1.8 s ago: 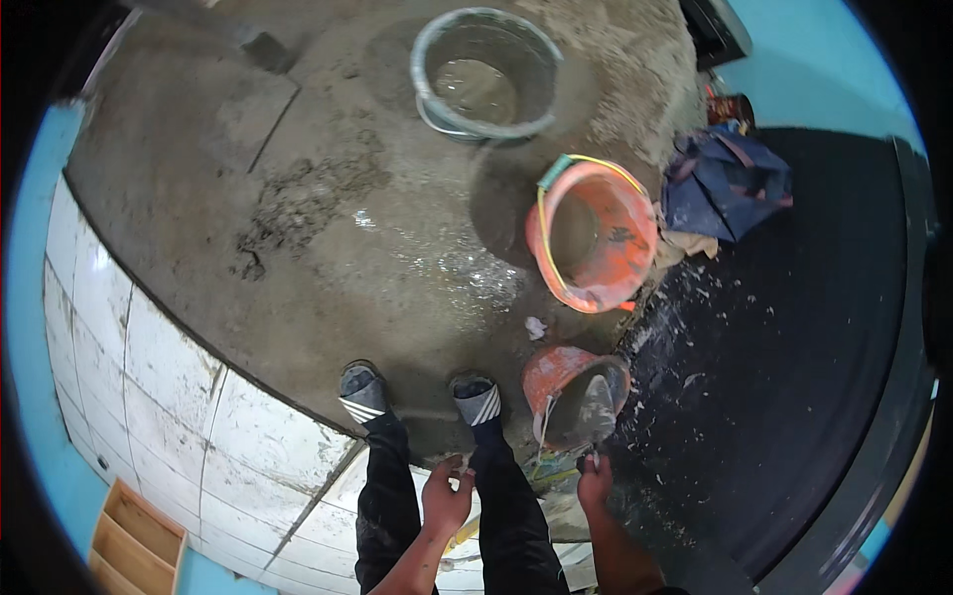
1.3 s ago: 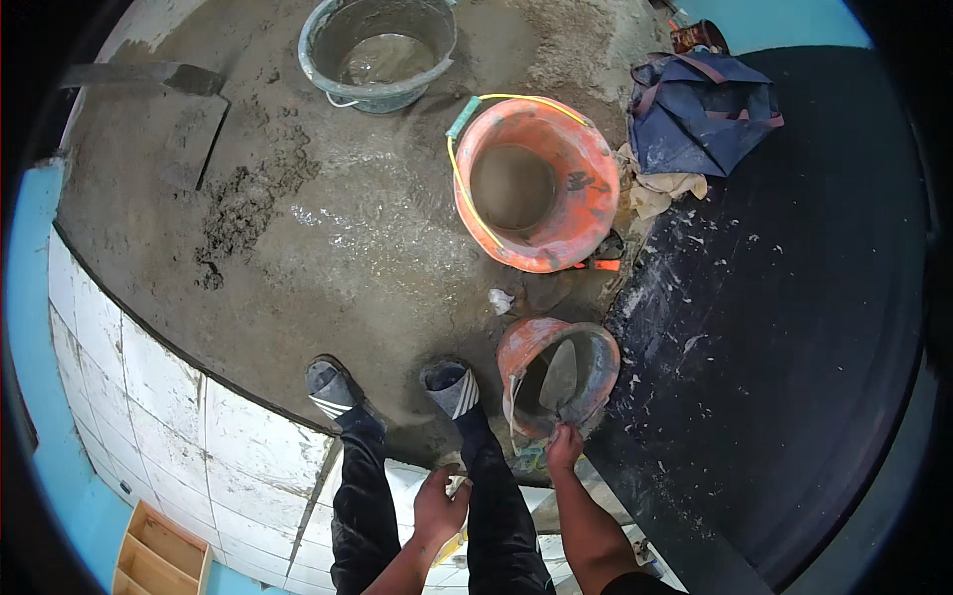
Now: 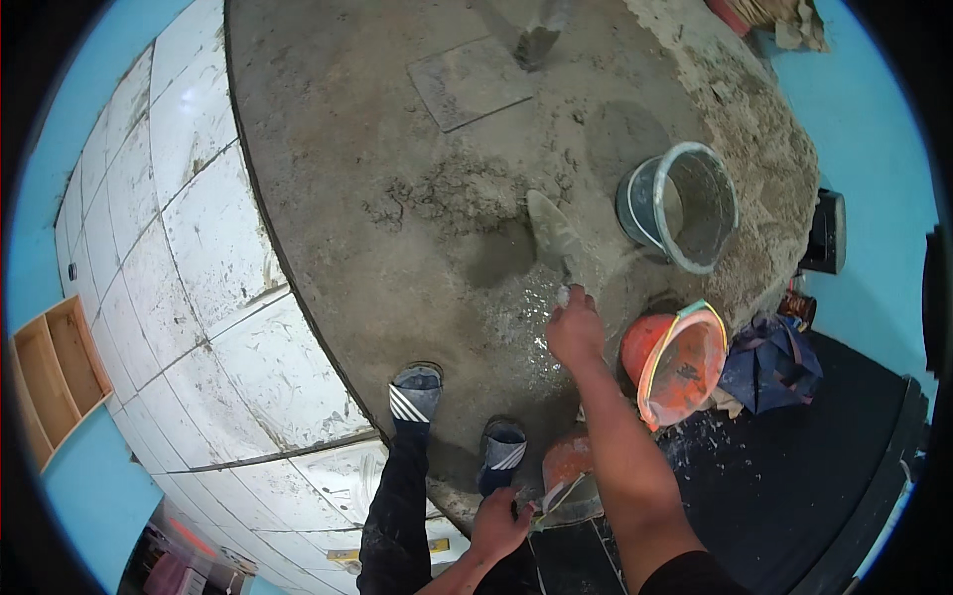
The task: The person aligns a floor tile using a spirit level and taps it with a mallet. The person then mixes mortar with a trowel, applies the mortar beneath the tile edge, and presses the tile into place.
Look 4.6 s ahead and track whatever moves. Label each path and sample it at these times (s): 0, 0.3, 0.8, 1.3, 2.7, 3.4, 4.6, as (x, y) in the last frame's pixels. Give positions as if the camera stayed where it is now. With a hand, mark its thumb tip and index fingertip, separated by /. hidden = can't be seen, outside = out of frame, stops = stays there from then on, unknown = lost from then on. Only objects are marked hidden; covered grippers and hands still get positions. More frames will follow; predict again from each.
pointed steel trowel: (552, 238) (513, 203) (516, 195) (602, 248) (528, 175) (531, 242) (545, 183)
right hand: (554, 307)/(572, 290) (519, 259)/(532, 256) (528, 244)/(536, 250) (588, 289)/(595, 295) (530, 255)/(541, 236) (537, 303)/(547, 279) (522, 268)/(540, 254)

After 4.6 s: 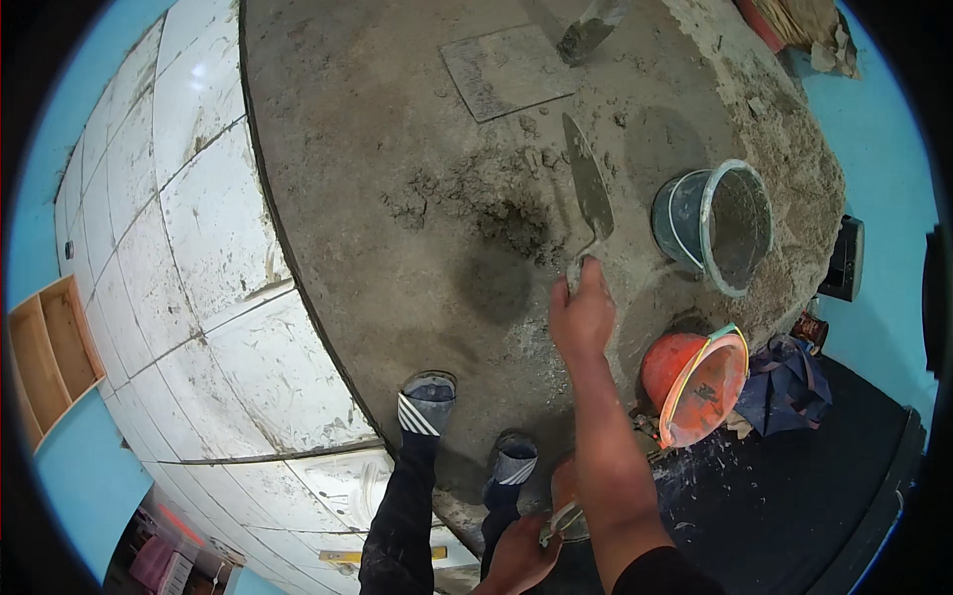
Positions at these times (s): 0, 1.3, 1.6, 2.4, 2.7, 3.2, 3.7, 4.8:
pointed steel trowel: (590, 189) (538, 236) (578, 277) (567, 220) (539, 183) (548, 199) (572, 262) (534, 224)
right hand: (558, 280)/(578, 265) (547, 281)/(557, 286) (569, 316)/(579, 325) (555, 290)/(575, 273) (541, 247)/(553, 242) (558, 257)/(554, 268) (564, 300)/(566, 310) (541, 272)/(549, 273)

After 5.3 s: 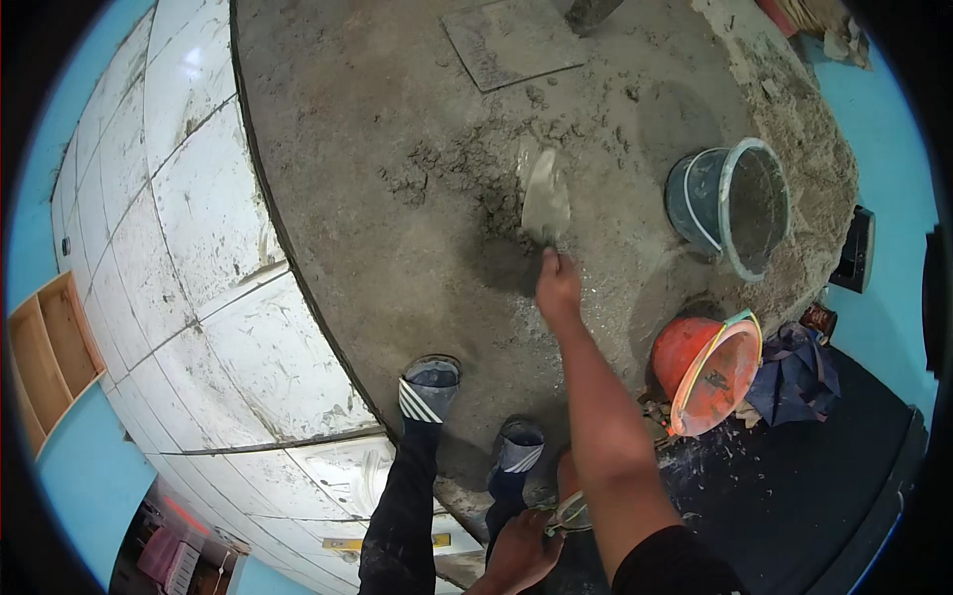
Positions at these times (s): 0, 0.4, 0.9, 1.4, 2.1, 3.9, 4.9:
pointed steel trowel: (545, 204) (581, 248) (569, 216) (527, 230) (579, 241) outside outside
left hand: (554, 534)/(545, 517) (565, 535)/(553, 517) (557, 533)/(549, 515) (562, 536)/(551, 518) (556, 540)/(554, 523) (434, 454)/(434, 382) outside
right hand: (546, 256)/(546, 264) (583, 293)/(589, 297) (564, 276)/(577, 280) (538, 283)/(550, 285) (562, 285)/(569, 289) outside outside

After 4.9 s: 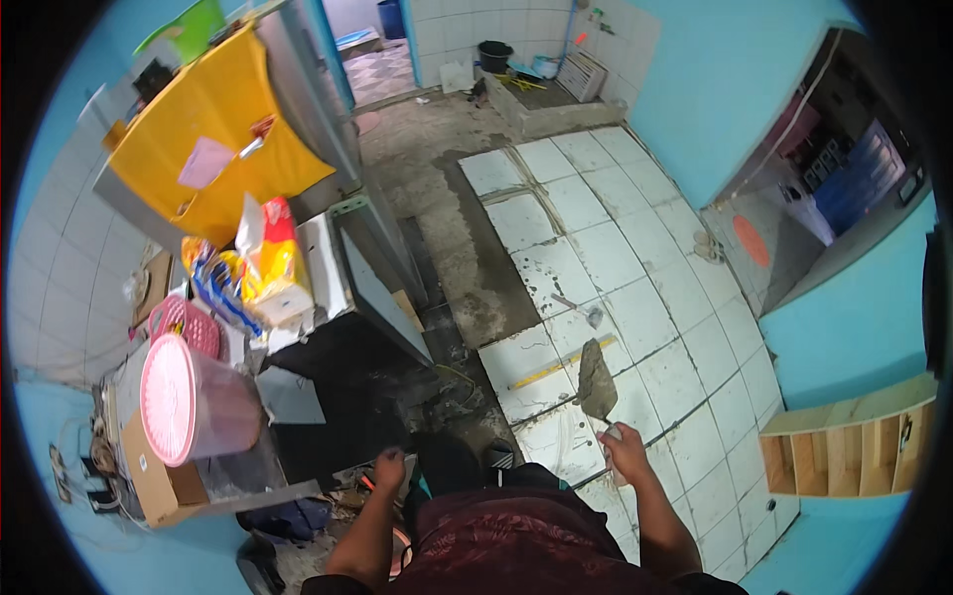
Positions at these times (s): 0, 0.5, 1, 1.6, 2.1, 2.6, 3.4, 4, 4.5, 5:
pointed steel trowel: (597, 385) (629, 322) (641, 234) (630, 218) (585, 249) (524, 359) (491, 385) (499, 391) (508, 384) (514, 377)
yellow spirit level: (560, 364) (560, 364) (560, 364) (560, 364) (560, 364) (560, 364) (563, 368) (621, 362) (616, 339) (616, 339)
left hand: (402, 450)/(403, 450) (454, 297)/(448, 300) (416, 246)/(411, 253) (440, 178)/(435, 178) (476, 142)/(473, 145) (540, 198)/(544, 199) (583, 354)/(586, 359) (614, 326)/(619, 324) (564, 324)/(570, 326) (539, 325)/(538, 328)
right hand: (600, 436)/(604, 441) (614, 362)/(616, 369) (619, 253)/(619, 264) (598, 218)/(594, 232) (550, 231)/(547, 245) (509, 327)/(504, 333) (482, 372)/(479, 375) (491, 366)/(487, 370) (495, 359)/(491, 362) (503, 353)/(497, 353)

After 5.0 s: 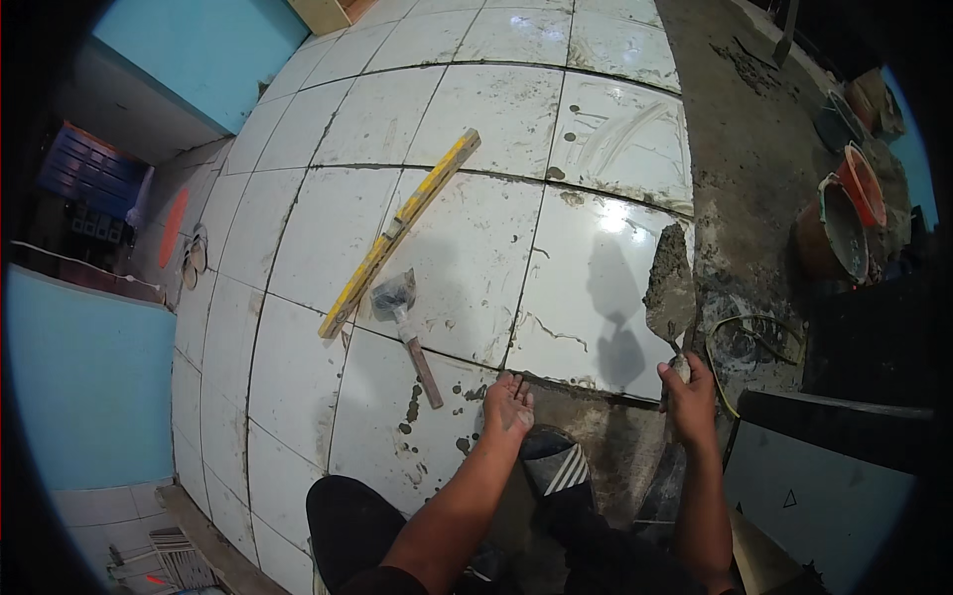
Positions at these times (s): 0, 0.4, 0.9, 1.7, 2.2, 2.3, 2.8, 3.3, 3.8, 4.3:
pointed steel trowel: (672, 293) (673, 299) (666, 300) (671, 303) (670, 302) (671, 301) (677, 301) (672, 309) (584, 427) (529, 376)
left hand: (506, 374)/(507, 371) (499, 373)/(505, 372) (502, 366)/(501, 371) (501, 367)/(502, 368) (496, 358)/(506, 347) (495, 359)/(507, 346) (486, 342)/(498, 330) (497, 365)/(503, 366) (513, 357)/(520, 361) (537, 363)/(548, 371)
right hand: (660, 363)/(667, 372) (664, 369)/(670, 376) (661, 372)/(668, 379) (664, 372)/(678, 359) (663, 371)/(669, 380) (665, 370)/(670, 379) (669, 369)/(673, 370) (675, 387)/(679, 390) (626, 480)/(630, 471) (592, 398)/(584, 377)

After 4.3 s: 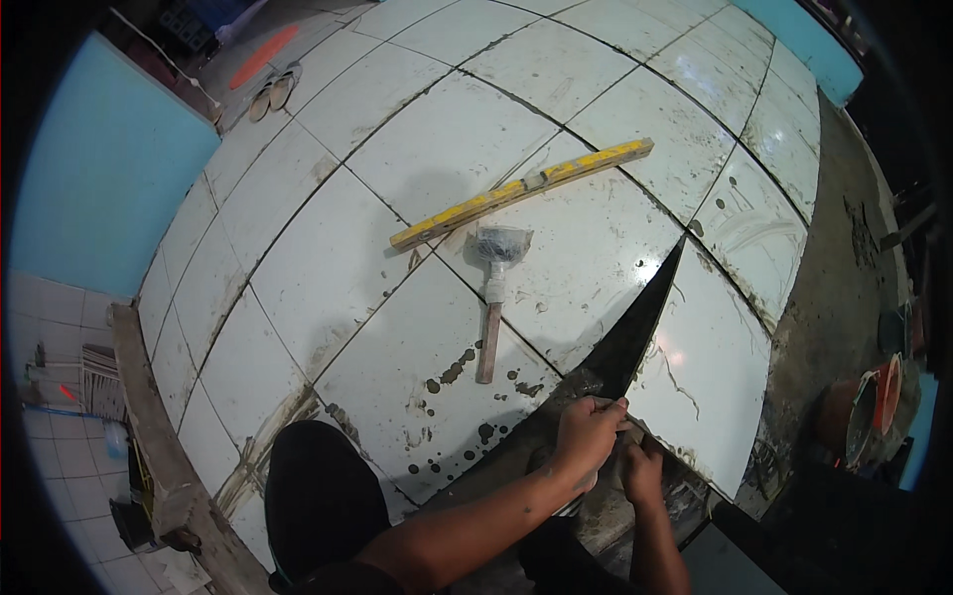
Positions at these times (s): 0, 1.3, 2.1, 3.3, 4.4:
pointed steel trowel: (579, 396) (595, 392) (639, 327) (582, 395) (599, 383)
left hand: (622, 397)/(624, 409) (637, 409)/(635, 420) (632, 410)/(630, 419) (628, 410)/(626, 419) (623, 409)/(620, 419)
right hand: (626, 446)/(626, 422) (645, 417)/(635, 414) (602, 424)/(598, 420) (627, 422)/(625, 416) (575, 458)/(581, 442)

